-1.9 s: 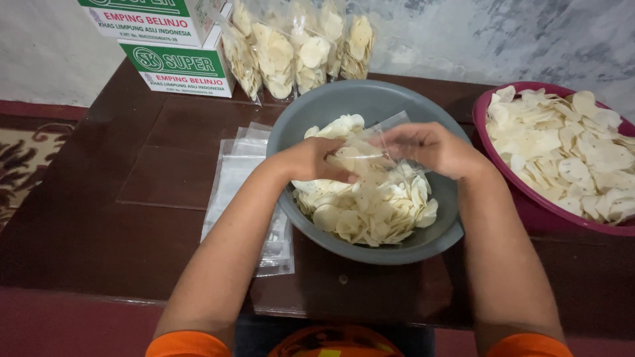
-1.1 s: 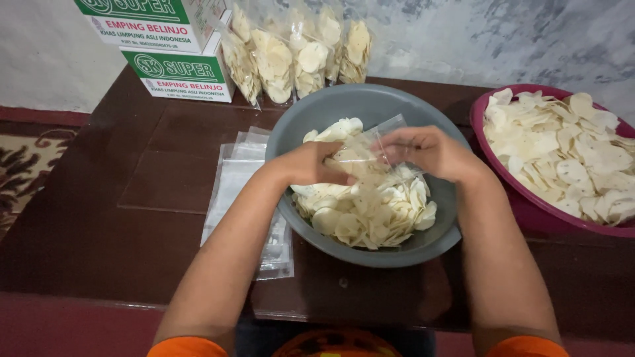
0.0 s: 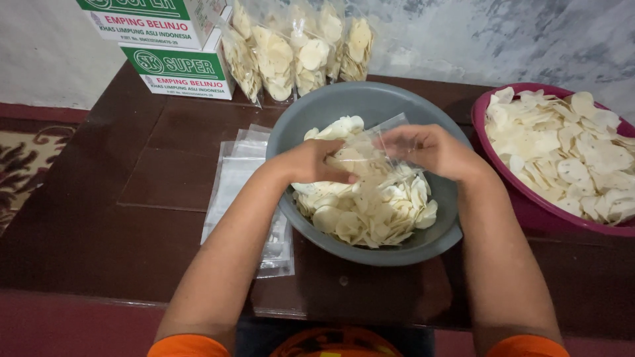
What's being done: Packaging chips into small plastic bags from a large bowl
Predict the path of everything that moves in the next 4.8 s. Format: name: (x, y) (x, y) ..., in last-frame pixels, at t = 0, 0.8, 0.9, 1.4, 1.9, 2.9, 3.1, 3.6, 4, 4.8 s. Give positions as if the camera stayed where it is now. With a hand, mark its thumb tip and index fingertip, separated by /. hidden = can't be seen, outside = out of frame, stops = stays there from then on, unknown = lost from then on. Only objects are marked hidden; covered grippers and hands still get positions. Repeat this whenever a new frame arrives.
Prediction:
clear plastic bag of chips: (364, 162) (363, 140) (362, 142) (365, 146) (363, 153) (363, 154) (365, 156) (363, 154) stops
left hand: (350, 183)/(345, 160) (338, 184)/(354, 115) (334, 181)/(351, 116) (348, 148)/(345, 128) (350, 139)/(346, 131) (359, 176)/(348, 145) stops
right hand: (397, 154)/(379, 140) (416, 117)/(402, 110) (410, 122)/(398, 112) (397, 151)/(386, 129) (397, 157)/(390, 141) (394, 155)/(387, 142) (393, 157)/(380, 144) (401, 143)/(388, 135) (400, 139)/(382, 139) (386, 151)/(375, 144)

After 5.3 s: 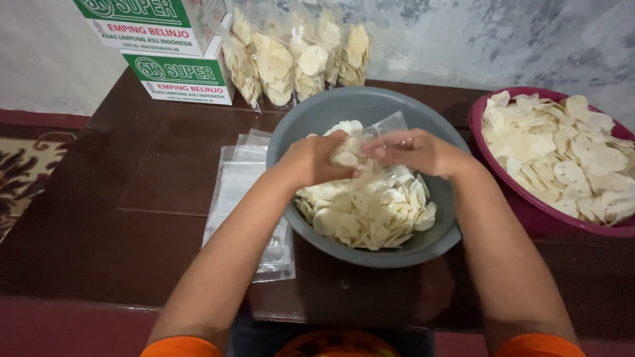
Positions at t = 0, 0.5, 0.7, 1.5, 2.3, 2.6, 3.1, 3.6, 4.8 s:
clear plastic bag of chips: (357, 154) (359, 136) (357, 136) (356, 140) (364, 141) (363, 144) stops
pale round chip: hidden hidden hidden hidden (413, 109) (393, 128) (391, 130) (390, 132) (383, 140)
left hand: (358, 177)/(347, 147) (358, 154)/(338, 132) (358, 152)/(334, 130) (357, 157)/(334, 138) (359, 163)/(341, 141) (357, 167)/(341, 143) stops
right hand: (375, 152)/(367, 149) (417, 107)/(415, 109) (376, 168)/(384, 165) (373, 163)/(372, 143) (430, 106)/(421, 98) (407, 122)/(400, 116) (406, 125)/(397, 118) (404, 127)/(396, 119) (414, 114)/(409, 102)

